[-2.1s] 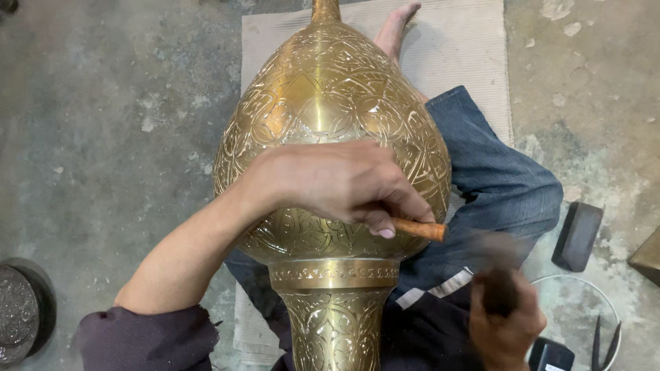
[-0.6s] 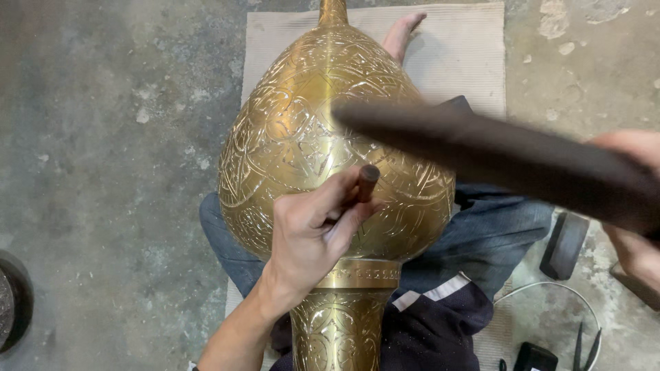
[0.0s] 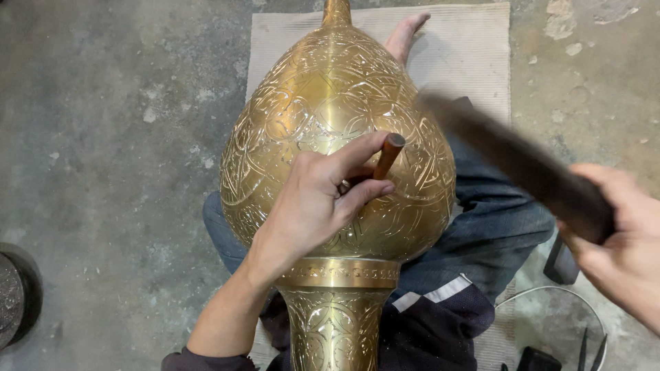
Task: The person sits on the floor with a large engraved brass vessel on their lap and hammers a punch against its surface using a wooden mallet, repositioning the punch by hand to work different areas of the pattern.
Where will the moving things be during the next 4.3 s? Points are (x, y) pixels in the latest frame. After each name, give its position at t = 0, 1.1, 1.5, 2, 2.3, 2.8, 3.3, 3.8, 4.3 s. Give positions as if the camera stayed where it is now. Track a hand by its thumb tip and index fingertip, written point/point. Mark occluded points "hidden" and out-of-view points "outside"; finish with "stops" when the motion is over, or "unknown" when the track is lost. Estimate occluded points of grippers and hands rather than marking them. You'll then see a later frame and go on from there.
orange-handled metal punch: (388, 157) (397, 170) (396, 172) (395, 176) (374, 188) (349, 199) (359, 188) (399, 172) (431, 190)
dark wooden mallet stick: (521, 167) (573, 121) (537, 148) (543, 113) (484, 174) (450, 184) (474, 121) (525, 190) (527, 233)
left hand: (389, 185)/(396, 134) (396, 196)/(404, 146) (397, 199)/(400, 155) (393, 202)/(396, 160) (377, 197)/(375, 183) (363, 205)/(361, 185) (374, 198)/(364, 176) (399, 198)/(405, 164) (413, 216)/(434, 191)
right hand: (563, 223)/(557, 180) (577, 216)/(587, 153) (588, 218)/(585, 165) (558, 193)/(544, 159) (605, 208)/(571, 176) (583, 215)/(550, 163) (596, 195)/(554, 165) (599, 218)/(588, 190) (555, 280)/(578, 244)

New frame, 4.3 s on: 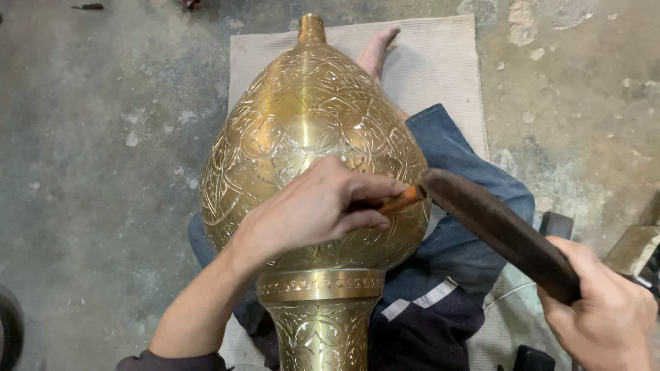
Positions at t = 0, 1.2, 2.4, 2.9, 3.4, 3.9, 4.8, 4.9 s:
orange-handled metal punch: (402, 199) (413, 214) (366, 174) (367, 182) (359, 183) (389, 209) (362, 202) (358, 200)
dark wooden mallet stick: (502, 233) (553, 258) (487, 169) (530, 148) (493, 195) (490, 224) (503, 166) (489, 194)
left hand: (387, 225)/(405, 199) (393, 233)/(418, 216) (368, 203)/(369, 160) (369, 205)/(372, 163) (364, 209)/(366, 168) (376, 226)/(396, 204) (358, 227)/(364, 195) (357, 226)/(356, 199)
right hand: (532, 277)/(549, 240) (467, 285)/(495, 267) (566, 216)/(551, 174) (566, 214)/(570, 189) (562, 247)/(546, 204) (531, 249)/(551, 220) (561, 221)/(548, 177) (540, 222)/(537, 172)

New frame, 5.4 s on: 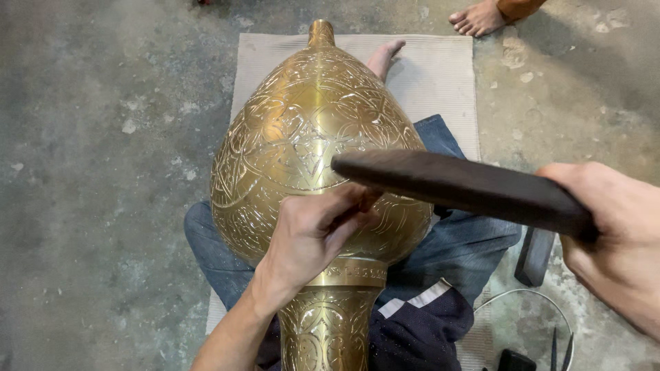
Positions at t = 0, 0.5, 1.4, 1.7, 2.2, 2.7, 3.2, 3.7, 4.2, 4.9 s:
orange-handled metal punch: (369, 198) (373, 204) (367, 210) (359, 189) (365, 196) (396, 190) (403, 203) (403, 207) (391, 225) (418, 173)
dark wooden mallet stick: (466, 191) (506, 182) (492, 220) (489, 196) (473, 200) (519, 209) (588, 197) (564, 198) (474, 240) (452, 220)
left hand: (367, 211)/(375, 183) (373, 219)/(378, 196) (365, 222)/(372, 203) (367, 204)/(367, 172) (367, 205)/(375, 171) (391, 210)/(405, 181) (392, 222)/(409, 198) (388, 225)/(405, 201) (382, 234)/(387, 224) (410, 197)/(426, 162)
right hand: (557, 230)/(539, 180) (552, 223)/(549, 187) (574, 245)/(560, 208) (554, 237)/(539, 196) (566, 227)/(548, 181) (548, 250)/(547, 216) (522, 251)/(539, 226) (498, 240)/(513, 220) (515, 249)/(538, 222) (457, 256)/(475, 231)

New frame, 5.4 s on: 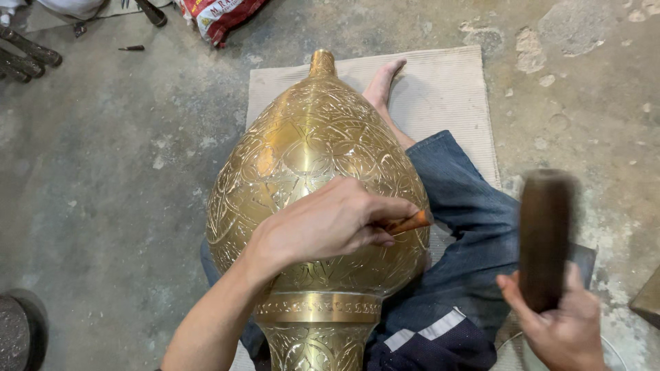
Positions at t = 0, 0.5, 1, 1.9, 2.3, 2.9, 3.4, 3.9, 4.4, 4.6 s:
orange-handled metal punch: (407, 223) (401, 214) (367, 213) (348, 222) (377, 209) (417, 235) (420, 244) (419, 215) (420, 222) (422, 225)
dark wooden mallet stick: (544, 242) (503, 236) (524, 201) (483, 218) (524, 206) (565, 282) (484, 297) (563, 259) (521, 261) (524, 266)
left hand: (393, 237)/(416, 217) (392, 235)/(408, 210) (368, 230)/(371, 198) (358, 229)/(357, 216) (378, 230)/(381, 207) (401, 259)/(426, 235) (408, 259)/(412, 248) (404, 240)/(432, 209) (401, 246)/(432, 215) (407, 248)/(433, 225)
right hand: (510, 281)/(532, 260) (533, 280)/(546, 244) (573, 252)/(567, 210) (562, 249)/(553, 199) (560, 255)/(568, 209) (509, 320)/(534, 303) (487, 334)/(509, 313) (490, 297)/(513, 276) (509, 300)/(532, 283) (509, 302)/(533, 284)

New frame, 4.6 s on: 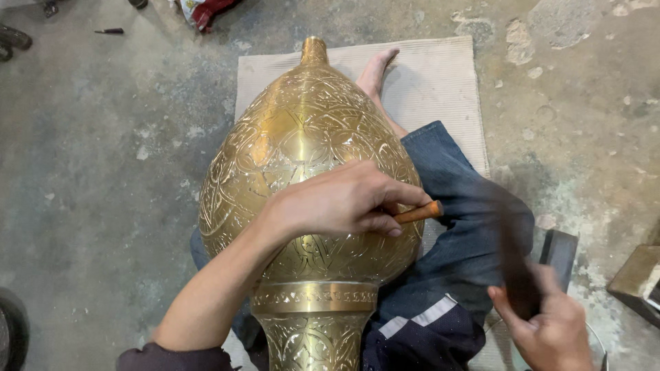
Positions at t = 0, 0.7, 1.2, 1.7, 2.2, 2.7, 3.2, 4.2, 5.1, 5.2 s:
orange-handled metal punch: (419, 213) (345, 219) (367, 208) (396, 216) (373, 218) (380, 203) (389, 208) (361, 216) (343, 224) (342, 233)
dark wooden mallet stick: (513, 253) (476, 219) (517, 213) (553, 228) (487, 239) (511, 226) (564, 194) (559, 172) (481, 199) (457, 224)
left hand: (404, 236)/(430, 213) (350, 228)/(348, 211) (372, 226)/(374, 196) (391, 232)/(400, 210) (376, 231)/(381, 210) (380, 226)/(392, 190) (382, 228)/(391, 206) (357, 233)/(362, 201) (346, 233)/(354, 219) (342, 237)/(347, 215)
right hand: (499, 287)/(521, 269) (531, 255)/(531, 224) (574, 260)/(561, 215) (557, 271)/(577, 238) (559, 273)/(565, 230) (522, 275)/(535, 240) (534, 261)/(557, 222) (540, 250)/(556, 209) (562, 252)/(561, 197) (581, 253)/(549, 201)

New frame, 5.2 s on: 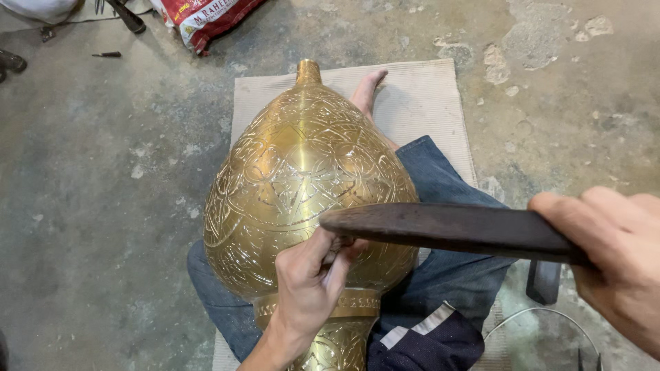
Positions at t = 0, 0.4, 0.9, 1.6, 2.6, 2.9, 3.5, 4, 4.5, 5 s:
orange-handled metal punch: (348, 240) (326, 264) (405, 232) (419, 268) (384, 224) (378, 219) (384, 230) (374, 231) (346, 247) (340, 241)
dark wooden mallet stick: (454, 229) (439, 248) (458, 266) (484, 320) (437, 286) (505, 257) (461, 240) (482, 224) (443, 220) (441, 230)
left hand: (347, 245)/(352, 222) (348, 249)/(350, 250) (394, 248)/(414, 226) (412, 265)/(400, 272) (379, 240)/(392, 211) (375, 239)/(385, 209) (381, 243)/(397, 218) (371, 247)/(375, 226) (351, 251)/(351, 246) (348, 249)/(345, 232)
right hand: (569, 250)/(536, 204) (569, 270)/(532, 212) (462, 303)/(476, 284) (427, 326)/(449, 320) (439, 320)/(457, 294) (479, 290)/(496, 267) (502, 263)/(510, 236) (511, 258)/(521, 216) (516, 257)/(492, 214) (536, 267)/(498, 217)

